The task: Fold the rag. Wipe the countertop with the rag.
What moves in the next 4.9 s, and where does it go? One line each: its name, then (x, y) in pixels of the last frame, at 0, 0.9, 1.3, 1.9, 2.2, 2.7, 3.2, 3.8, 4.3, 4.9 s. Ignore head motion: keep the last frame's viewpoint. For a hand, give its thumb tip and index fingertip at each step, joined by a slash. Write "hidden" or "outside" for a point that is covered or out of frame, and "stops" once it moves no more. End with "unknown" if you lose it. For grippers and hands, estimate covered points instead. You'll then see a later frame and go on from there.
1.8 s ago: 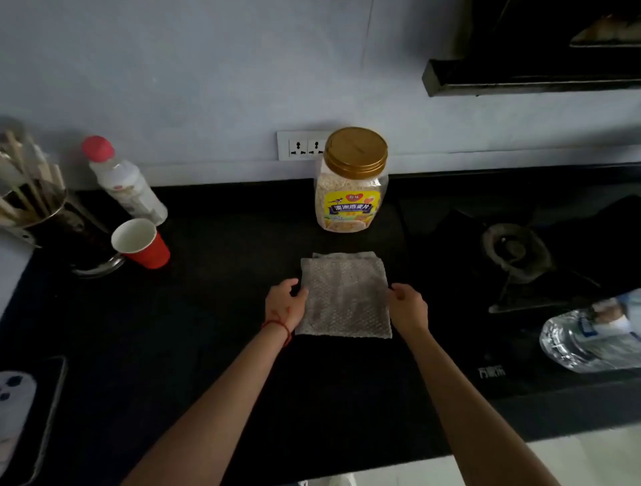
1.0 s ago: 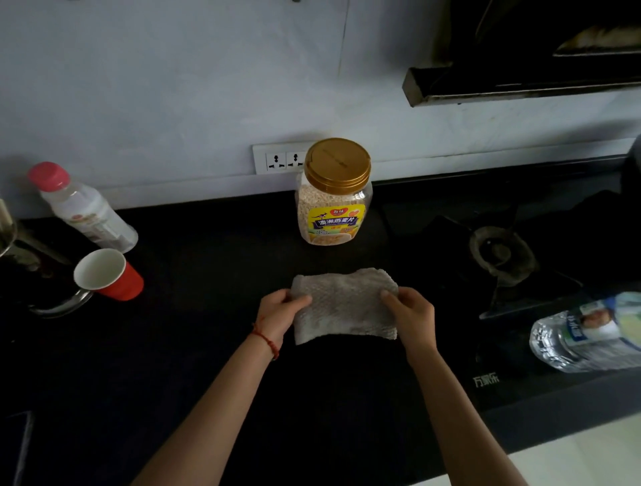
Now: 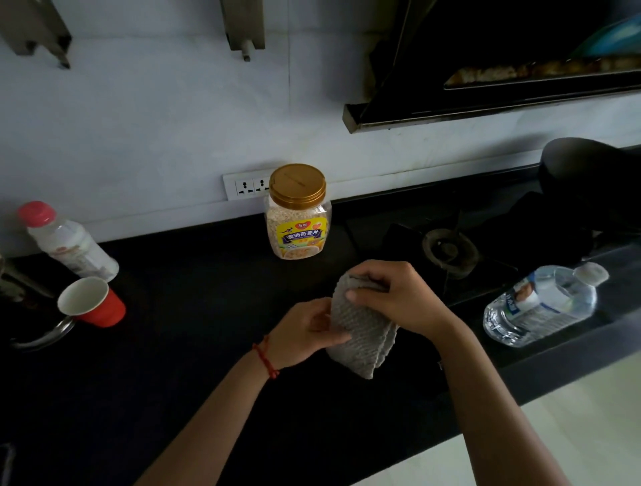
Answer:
gray textured rag: (363, 329) (357, 368) (403, 402) outside outside outside outside outside outside outside
left hand: (355, 337)/(354, 317) (351, 373)/(355, 311) (401, 389)/(395, 376) outside outside outside outside outside outside outside
right hand: (345, 294)/(339, 281) (359, 382)/(372, 330) (408, 399)/(408, 378) outside outside outside outside outside outside outside

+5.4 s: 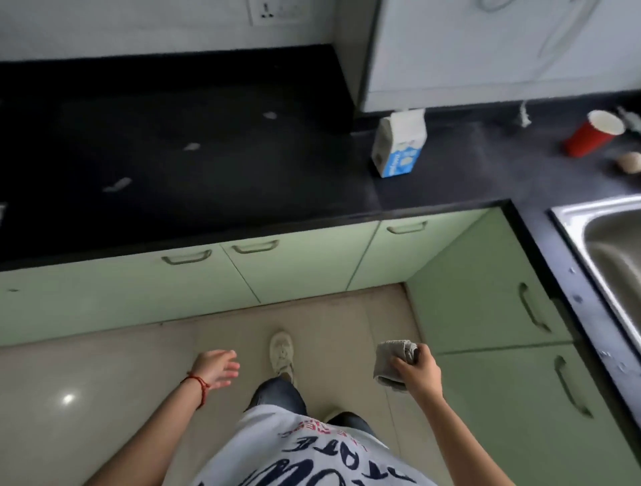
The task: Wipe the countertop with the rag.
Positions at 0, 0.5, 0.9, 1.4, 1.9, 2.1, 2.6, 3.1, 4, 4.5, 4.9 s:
gray textured rag: (394, 363) (355, 247) (323, 140) (274, 103) (263, 107) (262, 106) (197, 127) (193, 155) (173, 168) (104, 164) (102, 172)
left hand: (236, 356)/(236, 358) (232, 244)/(236, 243) (243, 186)/(236, 178) (244, 192)/(230, 183) (245, 192)/(231, 181) (245, 193)/(231, 182) (191, 201)/(175, 191) (165, 222)/(146, 218) (139, 224)/(120, 217) (92, 225)/(71, 224) (91, 224)/(70, 223)
right hand: (394, 358)/(406, 356) (356, 244)/(364, 240) (323, 136)/(331, 128) (274, 118)/(264, 98) (266, 123)/(253, 108) (269, 118)/(253, 106) (208, 142)/(188, 127) (205, 167)/(182, 159) (188, 176)/(162, 168) (120, 180)/(92, 169) (117, 184)/(93, 178)

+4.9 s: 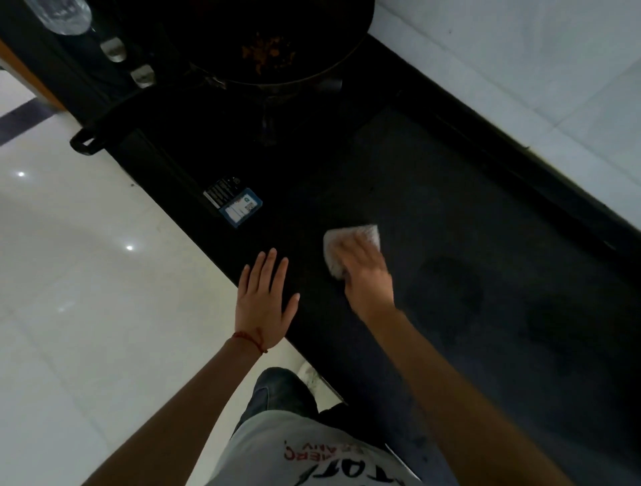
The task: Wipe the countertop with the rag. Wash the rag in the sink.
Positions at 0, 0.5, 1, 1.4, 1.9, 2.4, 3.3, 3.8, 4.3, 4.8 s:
gray textured rag: (350, 248) (339, 283) (402, 254) (403, 277) (551, 473) outside outside hidden hidden hidden
left hand: (294, 292)/(280, 263) (294, 293)/(280, 263) (294, 293)/(280, 264) (296, 292)/(282, 266) (387, 351)/(392, 341) outside outside unknown
right hand: (350, 273)/(337, 246) (355, 304)/(332, 280) (394, 280)/(386, 248) (404, 298)/(396, 265) (532, 471)/(560, 463) outside unknown

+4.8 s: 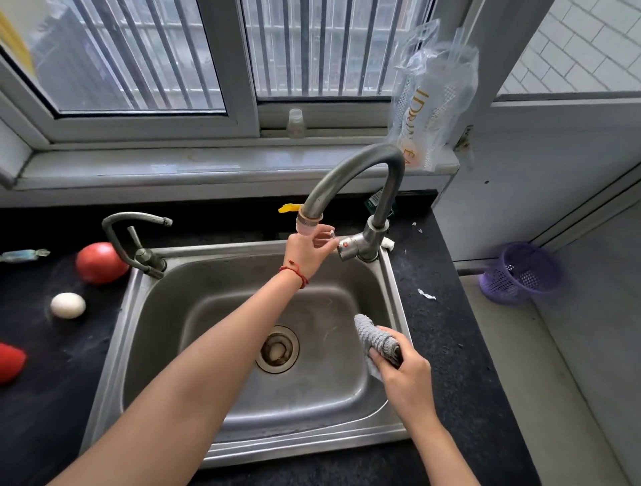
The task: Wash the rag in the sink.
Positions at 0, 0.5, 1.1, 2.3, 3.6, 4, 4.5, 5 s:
gray textured rag: (377, 344) (313, 297) (288, 289) (305, 321) (288, 305) (292, 305) (286, 309) (297, 311)
left hand: (338, 242)/(331, 232) (281, 294)/(290, 308) (279, 290)/(286, 292) (298, 294)/(312, 304) (275, 286)/(278, 287) (281, 282)/(289, 306) (284, 306)/(289, 307) (272, 295)/(279, 317)
right hand: (369, 351)/(371, 328) (312, 295)/(312, 287) (280, 284)/(300, 273) (318, 282)/(325, 302) (293, 312)/(302, 307) (282, 274)/(279, 290) (282, 290)/(290, 309) (307, 280)/(296, 291)

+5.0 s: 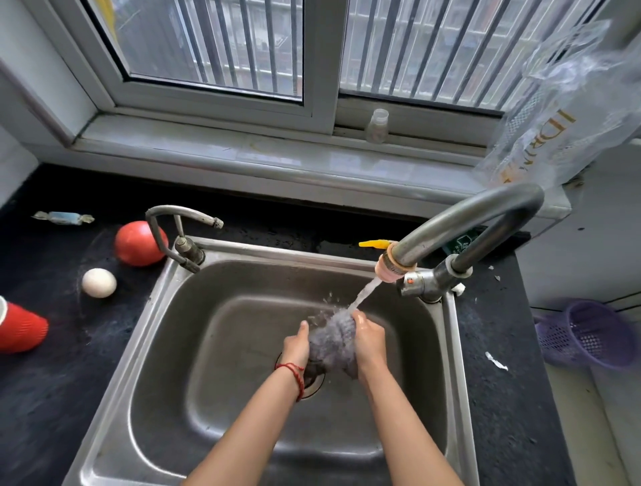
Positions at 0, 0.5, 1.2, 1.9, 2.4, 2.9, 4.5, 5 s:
gray textured rag: (334, 343) (342, 346) (327, 328) (336, 344) (337, 332) (338, 342) (343, 340) (344, 336)
left hand: (308, 316)/(310, 339) (348, 318)/(351, 319) unknown
right hand: (353, 311)/(339, 323) (339, 324)/(344, 315) (340, 303)/(337, 327) (359, 303)/(348, 322) (354, 294)/(355, 315) (357, 301)/(358, 312) (356, 293)/(354, 310) (363, 296)/(358, 317)

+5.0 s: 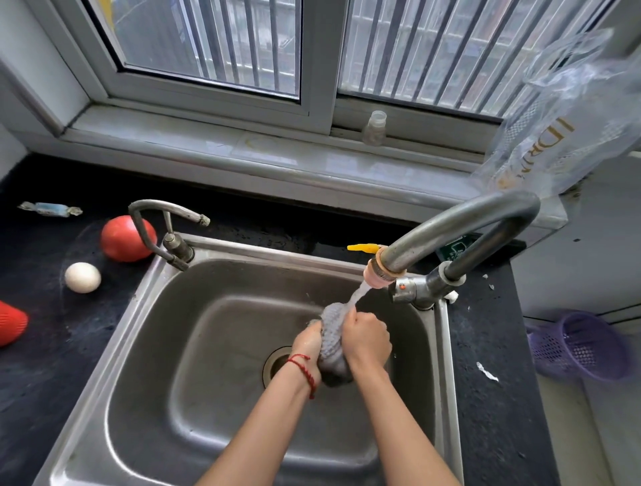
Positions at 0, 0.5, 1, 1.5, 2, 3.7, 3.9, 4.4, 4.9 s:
gray textured rag: (334, 341) (333, 348) (333, 340) (333, 341) (335, 338) (331, 350) (314, 312) (313, 326) (313, 348)
left hand: (329, 319)/(334, 328) (340, 318)/(350, 327) (337, 326)/(342, 339) (340, 320)/(342, 331) (329, 316)/(341, 322) (315, 326)/(322, 340) (314, 344)/(311, 302) (313, 292)/(314, 296) (325, 301)/(335, 307)
right hand: (354, 300)/(348, 322) (349, 315)/(338, 318) (340, 305)/(337, 314) (349, 297)/(346, 312) (358, 301)/(350, 318) (352, 296)/(342, 321) (313, 305)/(315, 331) (338, 383)/(345, 385) (333, 312)/(311, 328)

